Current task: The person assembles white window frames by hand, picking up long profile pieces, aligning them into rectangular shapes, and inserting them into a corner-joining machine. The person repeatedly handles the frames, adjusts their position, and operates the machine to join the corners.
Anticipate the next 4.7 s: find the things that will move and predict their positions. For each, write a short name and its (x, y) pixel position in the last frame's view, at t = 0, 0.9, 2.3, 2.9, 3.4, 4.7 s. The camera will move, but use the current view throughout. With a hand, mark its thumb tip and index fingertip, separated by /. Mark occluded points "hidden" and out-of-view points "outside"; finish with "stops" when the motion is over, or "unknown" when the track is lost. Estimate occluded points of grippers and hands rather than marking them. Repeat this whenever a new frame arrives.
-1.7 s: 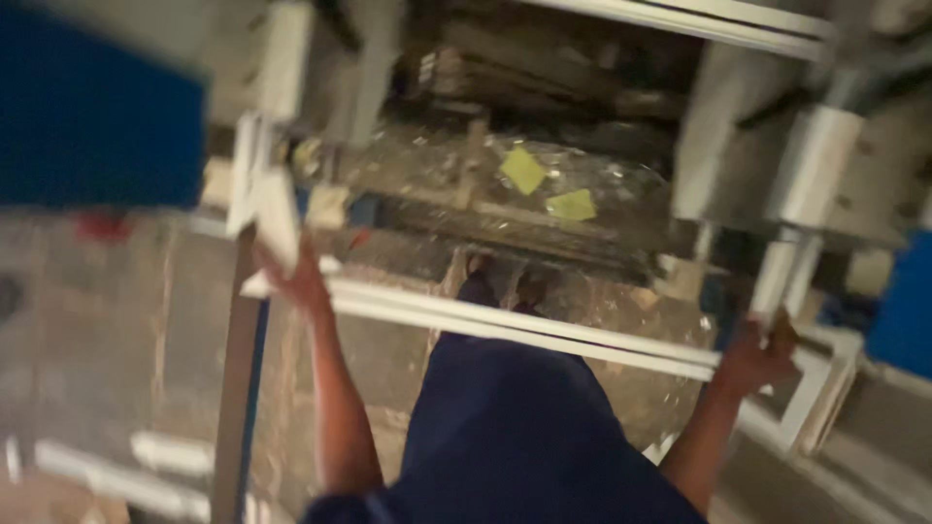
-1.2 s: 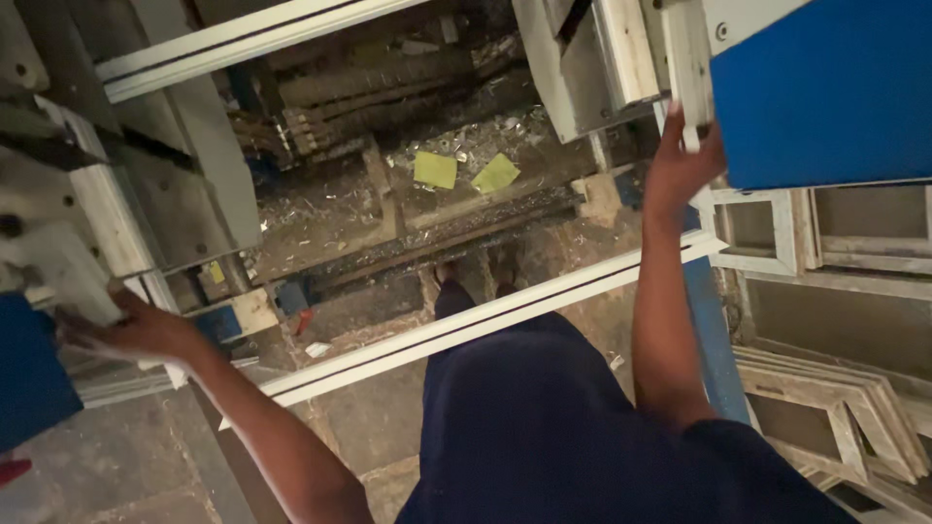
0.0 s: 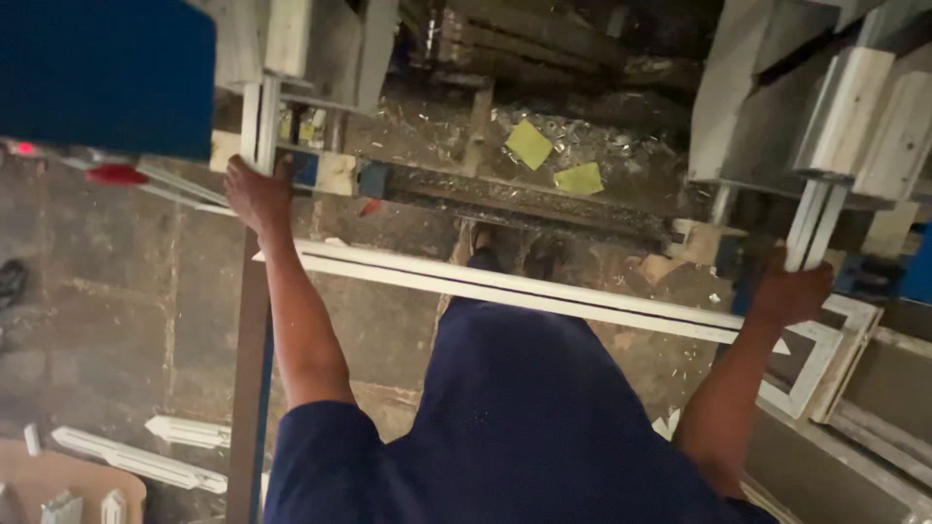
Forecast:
white three-sided window frame: (259, 128) (247, 120) (608, 164) (524, 297) (612, 327) (277, 388)
left hand: (288, 155)/(234, 154) (269, 135)/(219, 126) (272, 324)/(240, 331) (270, 446)/(239, 455) (284, 422)/(253, 431) (286, 434)/(245, 436)
right hand: (782, 235)/(838, 255) (802, 248)/(845, 269) (748, 420)/(770, 431) outside (687, 486)/(713, 495) (685, 466)/(727, 474)

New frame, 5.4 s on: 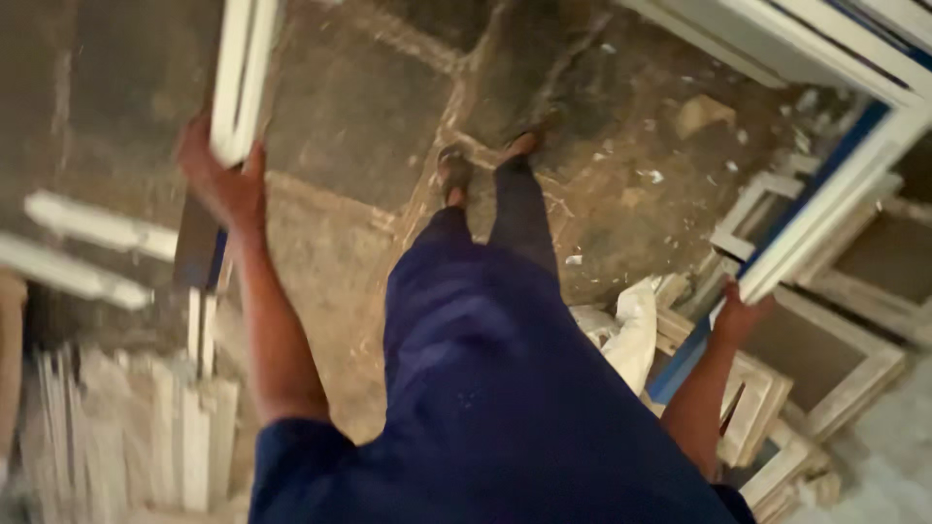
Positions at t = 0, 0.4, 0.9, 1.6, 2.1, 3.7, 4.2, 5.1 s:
white three-sided window frame: (786, 36) outside outside outside outside (611, 32) (609, 45) (615, 14)
long white mitred profile: (881, 32) (881, 32) outside hidden hidden hidden hidden outside
left hand: (258, 146)/(203, 119) (334, 87)/(251, 40) (553, 142)/(554, 111) outside outside outside outside outside
right hand: (742, 269)/(782, 274) (793, 122)/(838, 113) outside outside unknown

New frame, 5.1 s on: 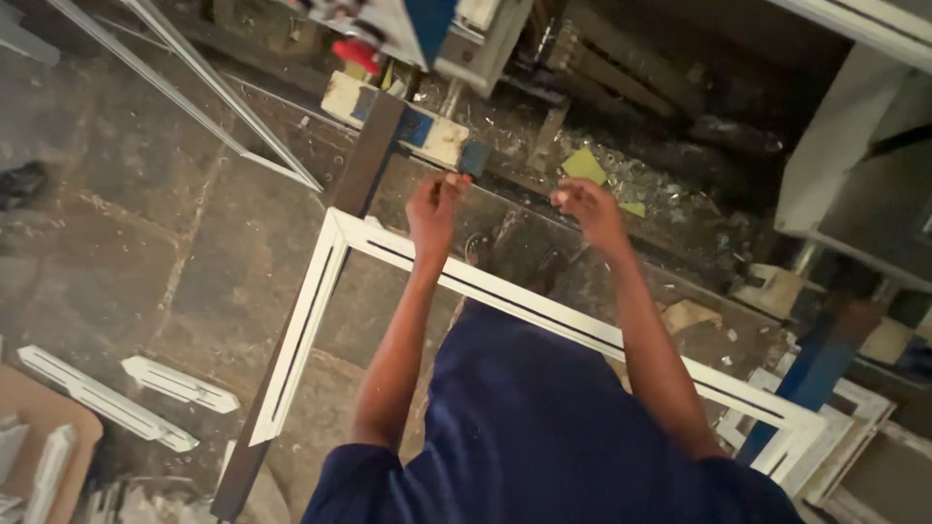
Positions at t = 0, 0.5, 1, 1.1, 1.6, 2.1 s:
short white spacer block: hidden hidden hidden hidden outside (482, 37)
left hand: (450, 177)/(458, 178) (416, 189)/(416, 188) (347, 57)/(296, 11) (331, 49)/outside (390, 161)/(372, 135) (353, 274)/(351, 255)
right hand: (564, 193)/(562, 181) (491, 107)/(493, 87) (524, 212)/(526, 204) (550, 194)/(551, 191) (533, 34)/outside (496, 68)/(502, 15)

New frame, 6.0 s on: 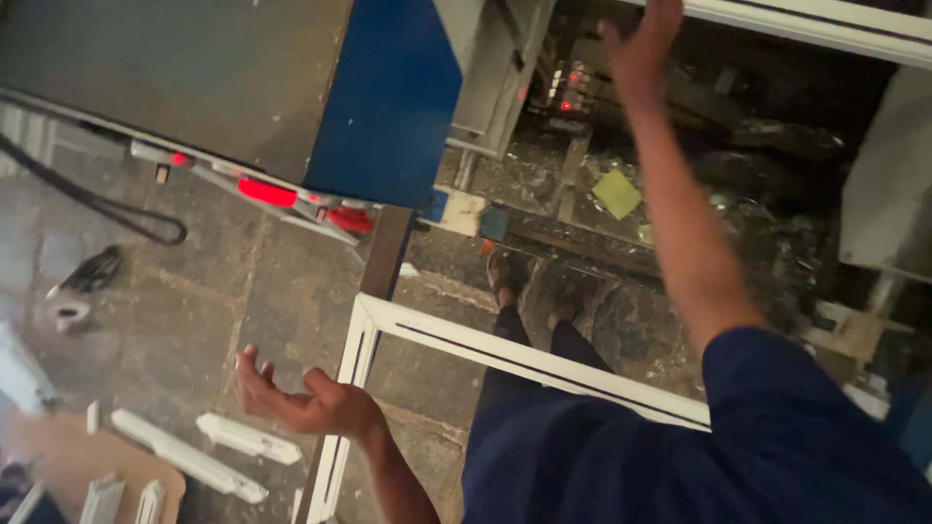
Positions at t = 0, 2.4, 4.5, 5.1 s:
white three-sided window frame: (612, 387) (612, 387) (612, 387) (623, 341)
long white mitred profile: hidden hidden (854, 22) (900, 50)

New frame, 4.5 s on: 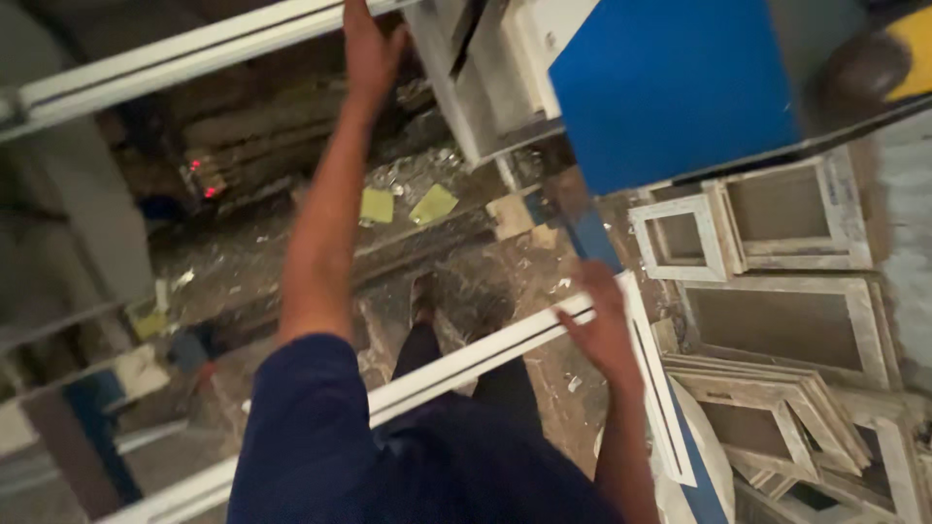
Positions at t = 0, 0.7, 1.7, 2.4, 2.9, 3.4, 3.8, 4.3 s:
white three-sided window frame: (422, 386) (396, 409) outside outside (422, 443) (349, 354) (348, 330) (340, 339)
long white mitred profile: (204, 51) (255, 49) stops
left hand: (410, 16)/outside (430, 503)/(424, 499) outside outside (296, 469)/(290, 436) (234, 375)/(235, 356) (221, 376)/(236, 381) outside
right hand: (557, 314)/(573, 276) (366, 401)/(376, 391) outside outside/(499, 522) (425, 405)/(420, 382) (403, 303)/(386, 303) (411, 292)/(394, 296) (379, 342)/(378, 325)

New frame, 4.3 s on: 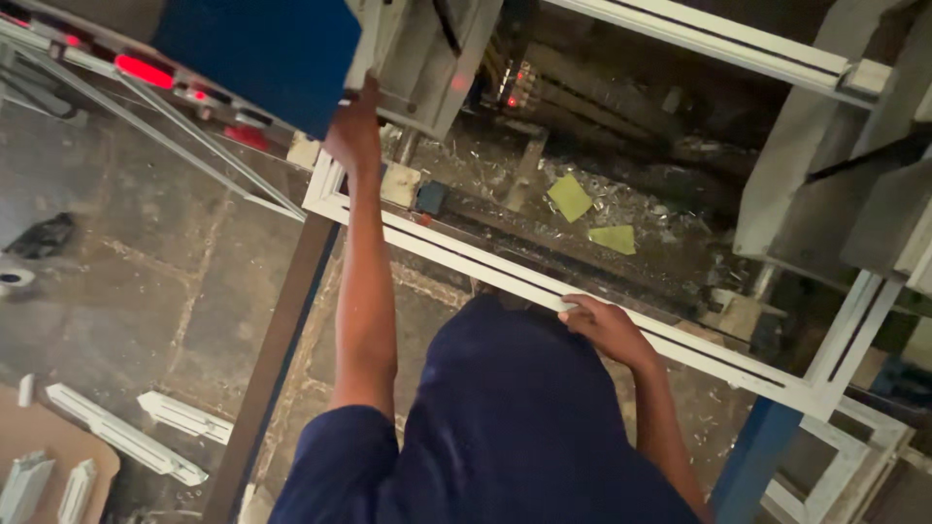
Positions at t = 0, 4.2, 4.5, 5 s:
white three-sided window frame: (553, 294) (517, 285) (487, 278) (449, 257)
left hand: (369, 76)/(353, 100) (361, 224)/(330, 179) (357, 226)/(335, 179) (352, 229)/(336, 183)
right hand: (563, 318)/(564, 304) (299, 122)/(324, 93) (380, 211)/(389, 211) (373, 206)/(372, 209)

